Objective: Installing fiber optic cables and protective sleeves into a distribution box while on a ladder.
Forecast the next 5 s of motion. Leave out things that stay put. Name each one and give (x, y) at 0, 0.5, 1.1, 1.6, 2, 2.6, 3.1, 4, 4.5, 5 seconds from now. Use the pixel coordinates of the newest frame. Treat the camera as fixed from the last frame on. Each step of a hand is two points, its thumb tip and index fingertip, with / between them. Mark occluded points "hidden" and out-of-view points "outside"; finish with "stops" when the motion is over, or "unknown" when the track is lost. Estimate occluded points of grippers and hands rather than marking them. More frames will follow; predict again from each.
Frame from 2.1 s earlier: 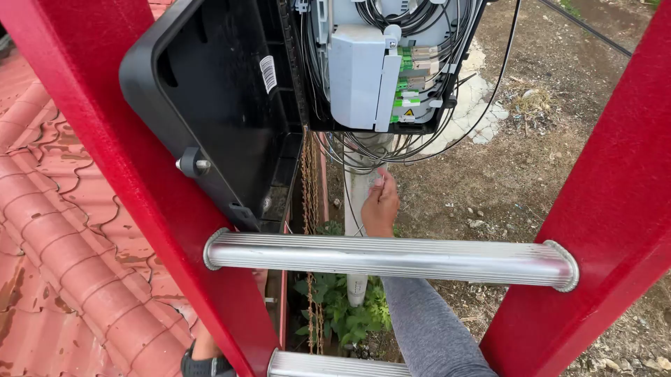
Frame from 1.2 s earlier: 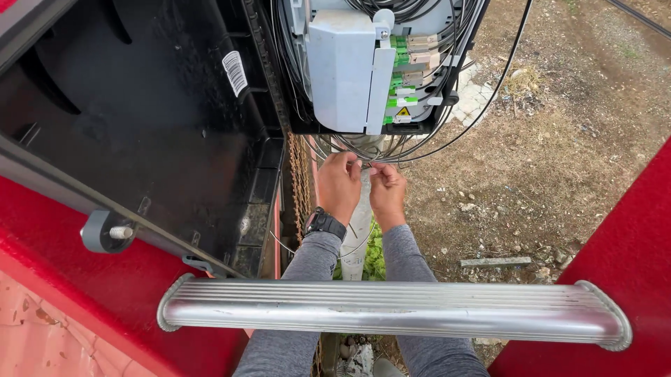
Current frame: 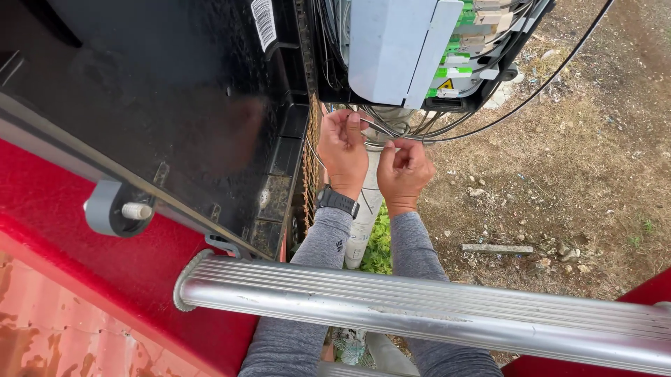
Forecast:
thin black fiber optic cable: (377, 128) (367, 115) (376, 116) (376, 118) (376, 119) (375, 114) (380, 114) stops
left hand: (355, 114)/(353, 116) (362, 114)/(364, 108) (372, 114)/(372, 111) (372, 120)/(370, 112) (373, 117)/(373, 110) (372, 119)/(369, 114) (376, 119)/(374, 112) (378, 114)/(374, 107) stops
right hand: (392, 142)/(396, 148) (372, 121)/(374, 116) (376, 117)/(378, 119) (375, 115)/(379, 120) (377, 116)/(380, 117) (378, 117)/(380, 119) (382, 115)/(384, 117) (382, 113)/(384, 115) stops

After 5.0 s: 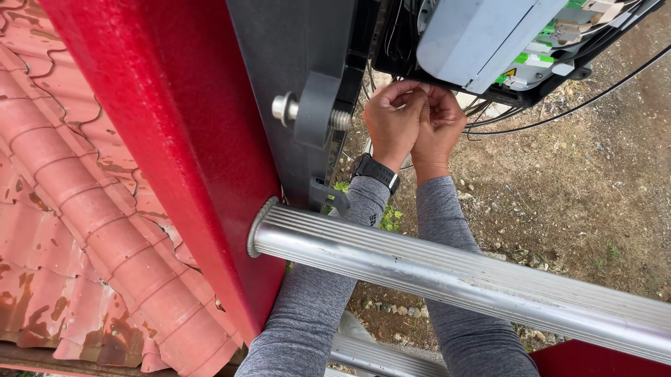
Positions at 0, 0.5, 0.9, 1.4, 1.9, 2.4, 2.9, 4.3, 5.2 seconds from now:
thin black fiber optic cable: (425, 89) (424, 91) (425, 90) (428, 86) (428, 93) (419, 79) (406, 48) (374, 65) outside
left hand: (422, 89)/(418, 87) (422, 89)/(417, 87) (422, 90)/(416, 84) (423, 75)/(419, 71) (416, 62)/(411, 69) (405, 50)/(402, 46) (398, 32)/(392, 27) (364, 26)/outside (339, 105)/(344, 105)
right hand: (420, 91)/(419, 91) (420, 93)/(420, 91) (423, 85)/(420, 91) (426, 88)/(451, 81) (422, 95)/(432, 87) (420, 86)/(425, 84) (419, 92)/(423, 93) (375, 75)/(367, 47) outside

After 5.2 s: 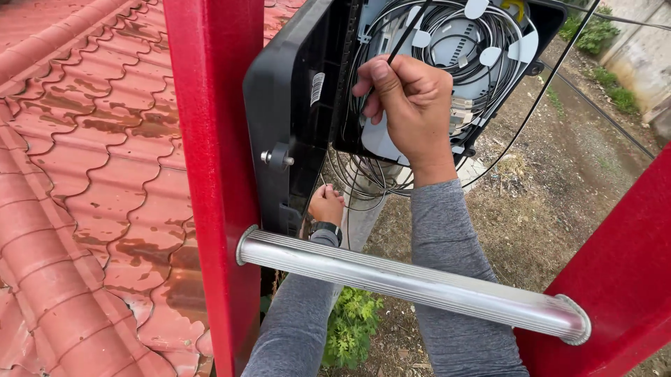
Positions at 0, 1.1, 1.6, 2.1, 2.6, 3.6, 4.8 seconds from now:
thin black fiber optic cable: (375, 86) (405, 143) (368, 282) (368, 327) outside outside (331, 354)
left hand: (327, 185)/(331, 184) (351, 217)/(347, 214) (415, 351)/(425, 315) (373, 328)/(365, 327) outside outside outside
right hand: (374, 65)/(360, 80) (440, 134)/(419, 139) (345, 276)/(328, 276) (378, 364)/(381, 335) outside outside (337, 361)/(331, 362)

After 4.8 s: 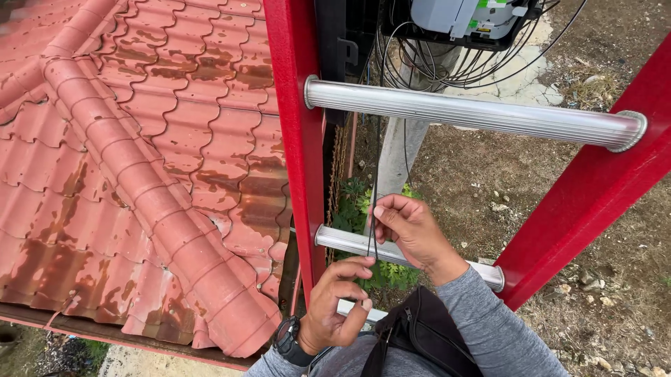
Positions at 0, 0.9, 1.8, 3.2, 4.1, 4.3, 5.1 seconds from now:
thin black fiber optic cable: (374, 199) (394, 141) (385, 129) (406, 115) (412, 90) (416, 70) (410, 99)
left hand: (366, 299)/(360, 290) (345, 191)/(356, 191) (387, 149)/(386, 148) (387, 86)/(394, 86) (405, 54)/(400, 56) (407, 47)/(404, 55) (401, 83)/(403, 71)
right hand: (379, 211)/(373, 214) (422, 162)/(425, 159) (390, 130)/(386, 130) (419, 89)/(423, 90) (416, 128)/(418, 122) (419, 87)/(424, 72) (422, 75)/(413, 54)

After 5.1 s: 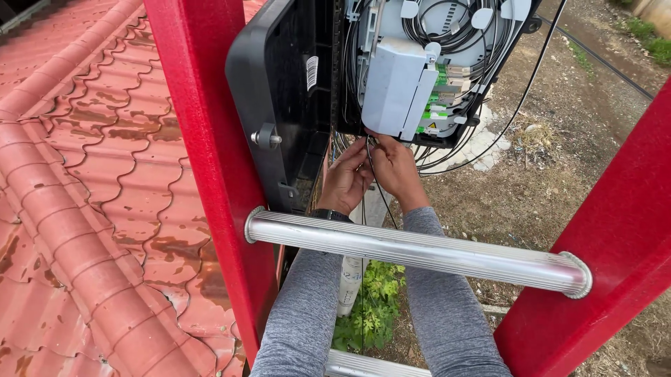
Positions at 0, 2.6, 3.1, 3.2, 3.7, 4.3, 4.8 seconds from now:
thin black fiber optic cable: (371, 168) (352, 174) (362, 191) stops
orange and black cutting pliers: hidden hidden hidden hidden outside (398, 163) (395, 153)
left hand: (362, 151)/(363, 138) (348, 203)/(352, 201) (361, 214)/(364, 224) (361, 215)/(363, 228) (367, 217)/(365, 234) (354, 220)/(356, 225) (357, 223)/(360, 225)

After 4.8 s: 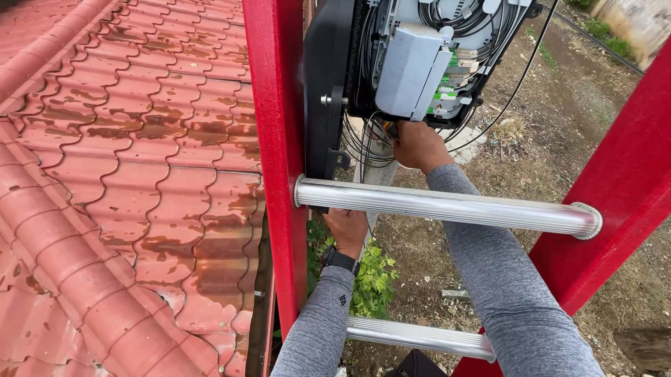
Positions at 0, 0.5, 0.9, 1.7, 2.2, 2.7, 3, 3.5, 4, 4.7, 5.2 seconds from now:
thin black fiber optic cable: (362, 168) (363, 167) (360, 169) (376, 199) (402, 219) (400, 259) (412, 268) (371, 266) (358, 234) (365, 230) (368, 233)
orange and black cutting pliers: (390, 130) (389, 129) (390, 136) (409, 196) (452, 245) (455, 316) (472, 344) (439, 327) (412, 312) (401, 309) (401, 310)
left hand: (358, 197)/(361, 200) (361, 199)/(362, 211) (357, 198)/(360, 201) (375, 197)/(381, 199) (410, 216)/(412, 227) (375, 192)/(385, 192) (405, 260)/(420, 253) (412, 321)/(415, 315) (373, 278)/(375, 273) (376, 257)/(378, 259) (379, 263)/(377, 261)
right hand: (395, 143)/(402, 135) (391, 142)/(399, 138) (383, 157)/(397, 157) (393, 208)/(395, 198) (426, 244)/(459, 218) (433, 322)/(429, 322) (443, 347)/(438, 345) (417, 332)/(411, 336) (403, 337)/(399, 315) (397, 328)/(402, 321) (398, 328)/(398, 315)

